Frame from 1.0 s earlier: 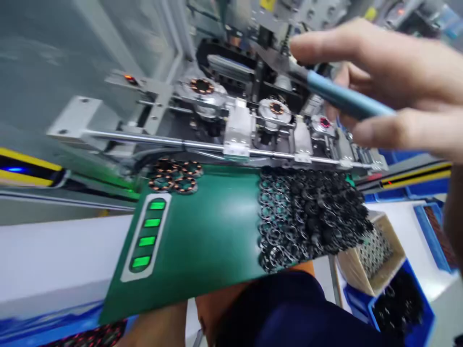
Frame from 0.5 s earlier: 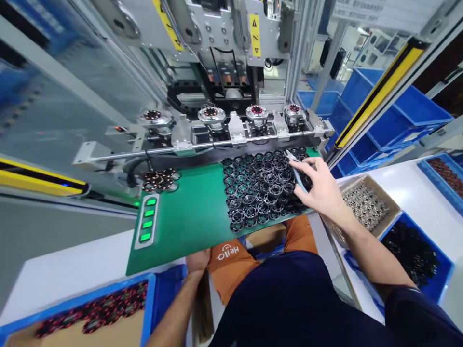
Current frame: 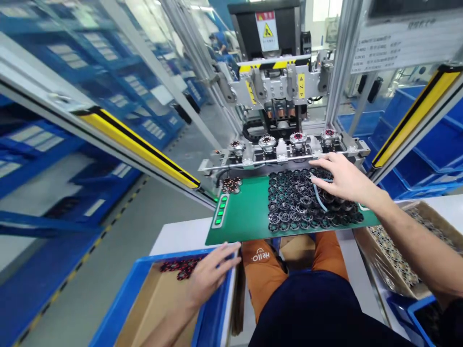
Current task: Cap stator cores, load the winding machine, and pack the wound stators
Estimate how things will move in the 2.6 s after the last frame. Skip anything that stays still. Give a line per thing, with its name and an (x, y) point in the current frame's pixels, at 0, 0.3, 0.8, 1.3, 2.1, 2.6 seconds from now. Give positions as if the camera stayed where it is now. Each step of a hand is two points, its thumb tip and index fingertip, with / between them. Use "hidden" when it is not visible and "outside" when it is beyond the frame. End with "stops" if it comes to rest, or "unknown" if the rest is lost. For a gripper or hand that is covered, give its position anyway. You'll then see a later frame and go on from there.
copper-wound stator: (236, 144) (236, 144) (236, 147) (225, 138) (227, 203) hidden
copper-wound stator: (268, 141) (268, 141) (264, 145) (255, 163) (238, 201) hidden
left hand: (220, 263)/(238, 261) (215, 163)/(220, 160) (243, 154)/(238, 152) (233, 146)/(230, 147) (234, 183)/(236, 177) (301, 138)/(297, 137)
right hand: (311, 179)/(306, 165) (274, 153)/(271, 145) (266, 156)/(270, 152) unknown

